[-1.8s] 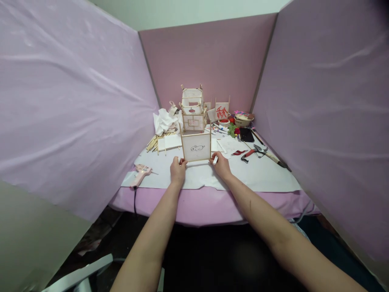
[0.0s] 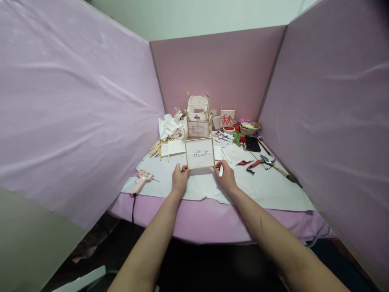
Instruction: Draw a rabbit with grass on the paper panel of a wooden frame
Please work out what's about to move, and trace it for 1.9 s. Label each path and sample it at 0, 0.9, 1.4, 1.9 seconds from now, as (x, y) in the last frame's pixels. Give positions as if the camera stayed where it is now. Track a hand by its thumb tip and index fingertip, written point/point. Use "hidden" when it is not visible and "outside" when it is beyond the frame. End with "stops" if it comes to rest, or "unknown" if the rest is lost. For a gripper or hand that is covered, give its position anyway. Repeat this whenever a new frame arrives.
wooden frame with rabbit drawing on paper panel: (200, 153) (202, 154) (203, 153) (206, 149)
white marker with black tip: (221, 170) (221, 170) (225, 169) (229, 167)
right hand: (215, 168)/(217, 168) (216, 169)/(217, 168) (218, 166)/(220, 166) (221, 163)/(224, 164)

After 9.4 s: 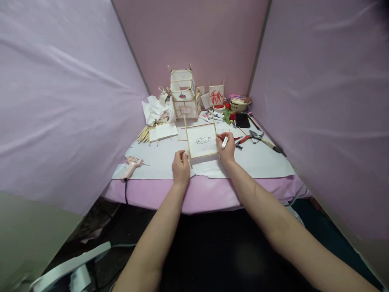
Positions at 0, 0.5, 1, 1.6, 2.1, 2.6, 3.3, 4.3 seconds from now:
wooden frame with rabbit drawing on paper panel: (202, 140) (202, 143) (198, 145) (192, 151) (196, 151) (200, 161) (199, 148) (195, 144)
white marker with black tip: (225, 142) (225, 143) (221, 145) (212, 150) (215, 149) (214, 151) (212, 139) (216, 134)
left hand: (184, 155)/(185, 152) (182, 150)/(180, 148) (178, 146)/(181, 145) (181, 148)/(181, 148) (181, 150)/(182, 148) (183, 158)/(185, 153) (186, 144)/(187, 141) (196, 161)/(200, 146)
right hand: (218, 139)/(221, 137) (218, 139)/(222, 137) (213, 142)/(216, 141) (207, 149)/(208, 147) (210, 148)/(211, 146) (210, 153)/(209, 151) (206, 136)/(207, 136) (210, 134)/(205, 126)

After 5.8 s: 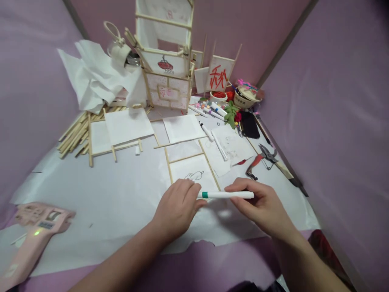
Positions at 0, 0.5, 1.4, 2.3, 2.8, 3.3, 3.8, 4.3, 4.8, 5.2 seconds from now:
white marker with green tip: (225, 195) (312, 183) (228, 194) (211, 207) (211, 209) (210, 208) (209, 209) (210, 207) stops
left hand: (205, 198)/(200, 189) (207, 205)/(195, 214) (198, 209)/(186, 189) (196, 214)/(185, 196) stops
right hand: (231, 196)/(227, 194) (309, 177)/(293, 194) (213, 195)/(213, 191) (196, 207)/(193, 206) (196, 209)/(193, 207) (195, 208)/(191, 209) (193, 206)/(191, 208) (195, 205)/(193, 209) stops

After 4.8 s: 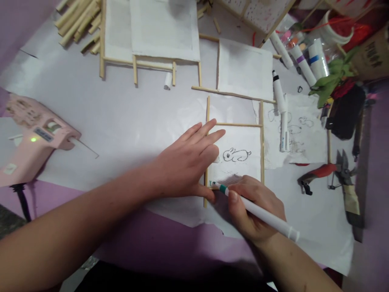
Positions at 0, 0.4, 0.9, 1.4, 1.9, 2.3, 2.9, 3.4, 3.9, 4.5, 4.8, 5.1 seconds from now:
white marker with green tip: (255, 211) (256, 210) (254, 208) (254, 208) (275, 208) (264, 204) (258, 203) (257, 201) (259, 198) (260, 195) (260, 195) (266, 196)
left hand: (216, 200)/(212, 167) (216, 199)/(212, 167) (216, 197)/(211, 167) (215, 198)/(212, 166) (214, 202)/(210, 165) (219, 194)/(219, 167) (218, 191)/(214, 165) (217, 192)/(215, 165) stops
right hand: (229, 191)/(224, 193) (229, 191)/(225, 194) (228, 190)/(224, 193) (229, 190)/(223, 196) (251, 193)/(247, 198) (245, 190)/(241, 195) (239, 191)/(234, 194) (239, 190)/(236, 198) (240, 187)/(236, 192) (243, 184)/(238, 192) (242, 184)/(238, 190) (248, 183)/(244, 189)

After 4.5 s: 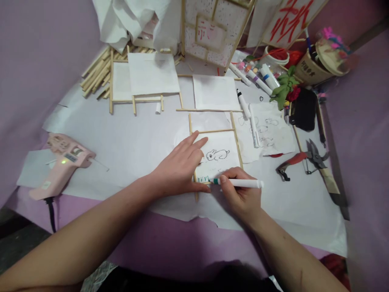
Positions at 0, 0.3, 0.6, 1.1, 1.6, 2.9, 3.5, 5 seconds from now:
white marker with green tip: (236, 182) (236, 182) (239, 182) (240, 181) (240, 182) (245, 180) (246, 177) (250, 175)
right hand: (222, 176)/(220, 184) (221, 176)/(219, 182) (225, 174)/(223, 179) (225, 175)/(223, 180) (226, 175)/(224, 183) (230, 173)/(229, 183) (232, 170)/(229, 176) (236, 168)/(234, 176)

